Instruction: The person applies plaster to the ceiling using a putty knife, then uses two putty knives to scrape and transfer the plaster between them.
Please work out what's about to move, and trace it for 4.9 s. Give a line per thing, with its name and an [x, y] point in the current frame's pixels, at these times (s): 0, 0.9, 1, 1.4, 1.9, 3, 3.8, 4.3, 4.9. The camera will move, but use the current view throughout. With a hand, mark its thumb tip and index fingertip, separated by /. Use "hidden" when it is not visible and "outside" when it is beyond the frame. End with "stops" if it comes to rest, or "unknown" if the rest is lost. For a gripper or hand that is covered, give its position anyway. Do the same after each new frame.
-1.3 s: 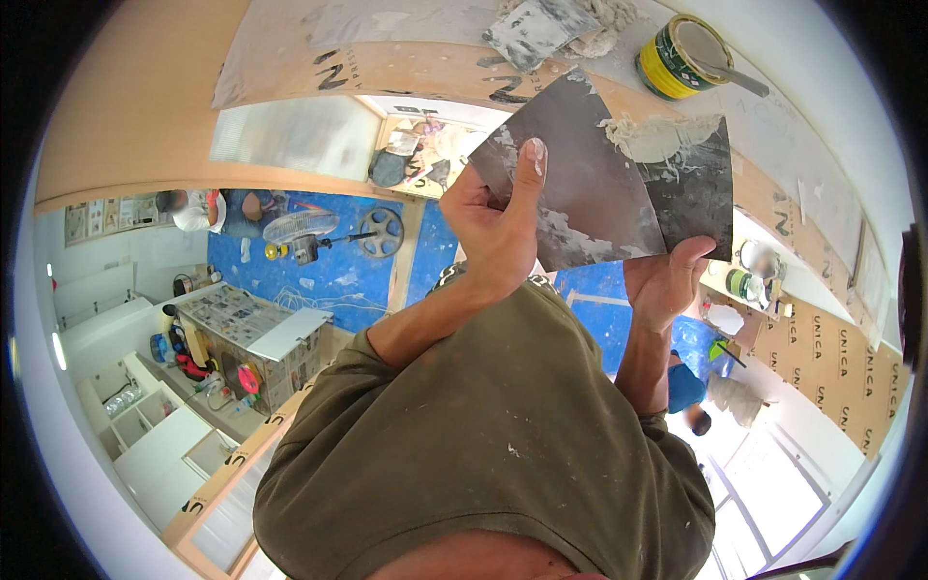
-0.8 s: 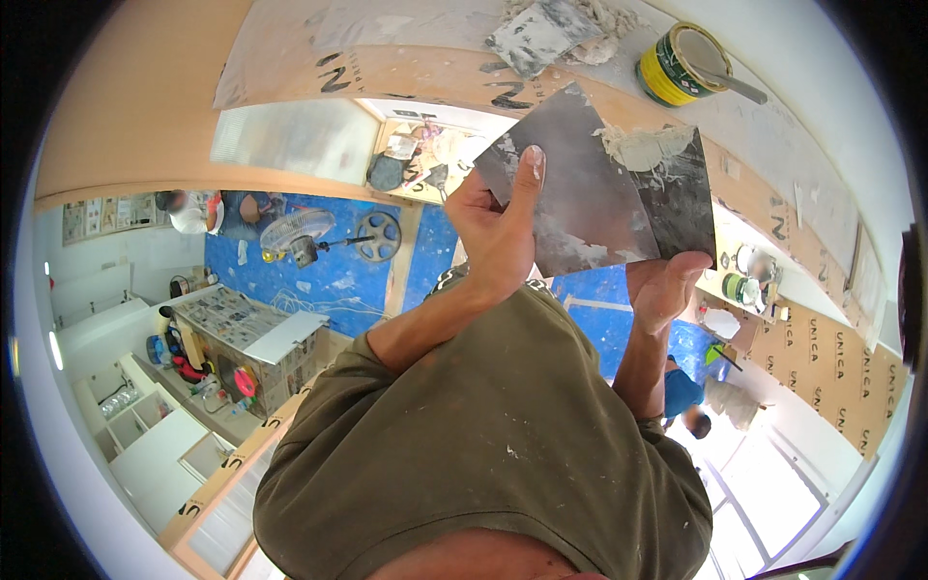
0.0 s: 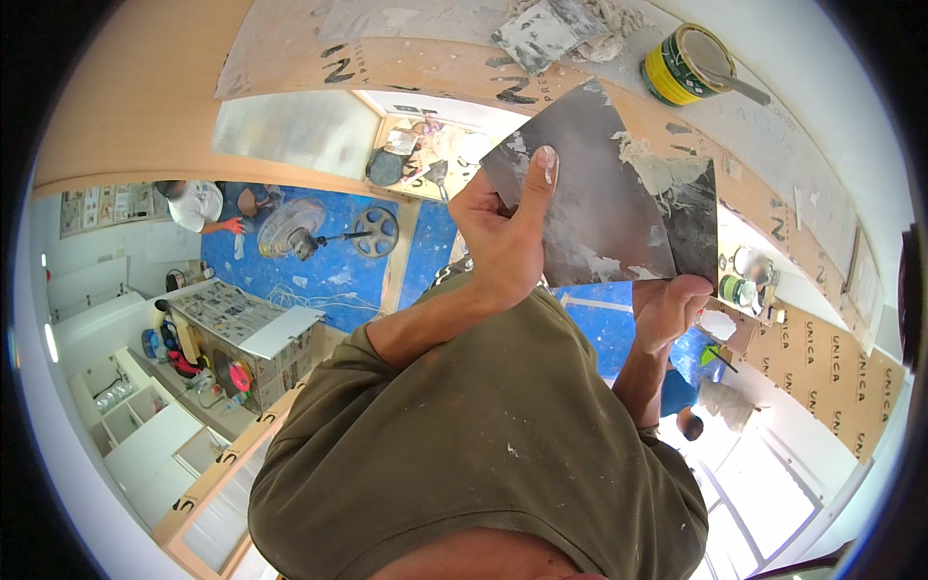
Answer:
wide steel scraper blade with plaster smears: [587, 191] [606, 203] [607, 206] [620, 214] [634, 211] outside outside outside outside
dark steel scraper blade: [684, 220] [697, 245] [700, 250] [702, 262] [696, 260] [613, 34] outside outside outside
left hand: [543, 151]/[551, 169] [563, 161]/[566, 183] [567, 163]/[570, 186] [585, 173]/[583, 174] [602, 169]/[595, 155] outside outside outside outside
right hand: [705, 268]/[687, 217] [673, 295]/[672, 242] [669, 295]/[671, 246] [662, 295]/[665, 255] [648, 291]/[651, 256] [648, 17]/[646, 30] outside outside outside

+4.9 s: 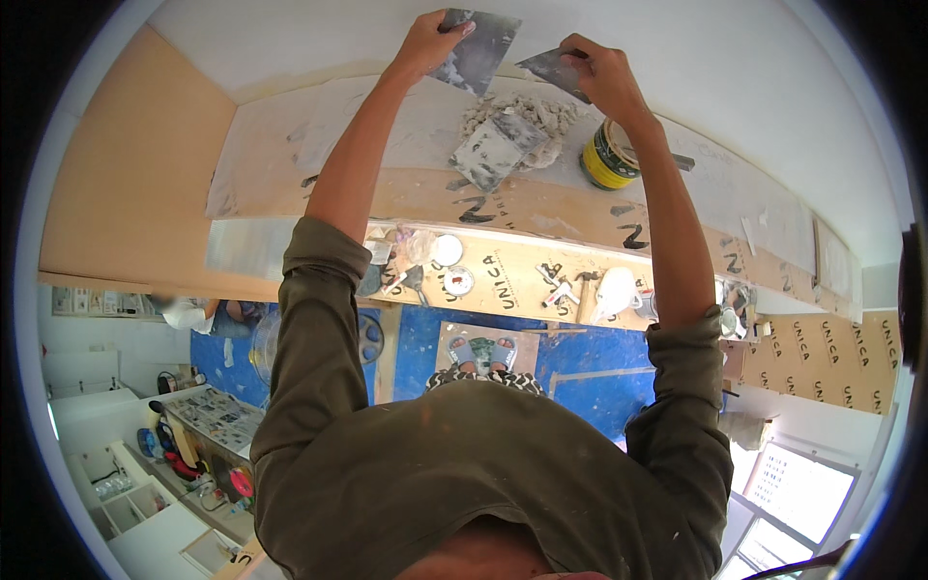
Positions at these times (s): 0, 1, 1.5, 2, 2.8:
wide steel scraper blade with plaster smears: [477, 51] [502, 121] [469, 104] [462, 124] [466, 142]
dark steel scraper blade: [558, 71] [553, 110] [568, 112] [525, 150] [538, 182]
left hand: [477, 29]/[466, 32] [504, 92]/[492, 102] [490, 83]/[472, 72] [465, 99]/[461, 107] [459, 140]/[451, 134]
right hand: [572, 59]/[566, 45] [543, 68]/[547, 59] [569, 73]/[574, 63] [533, 124]/[541, 124] [569, 169]/[582, 167]

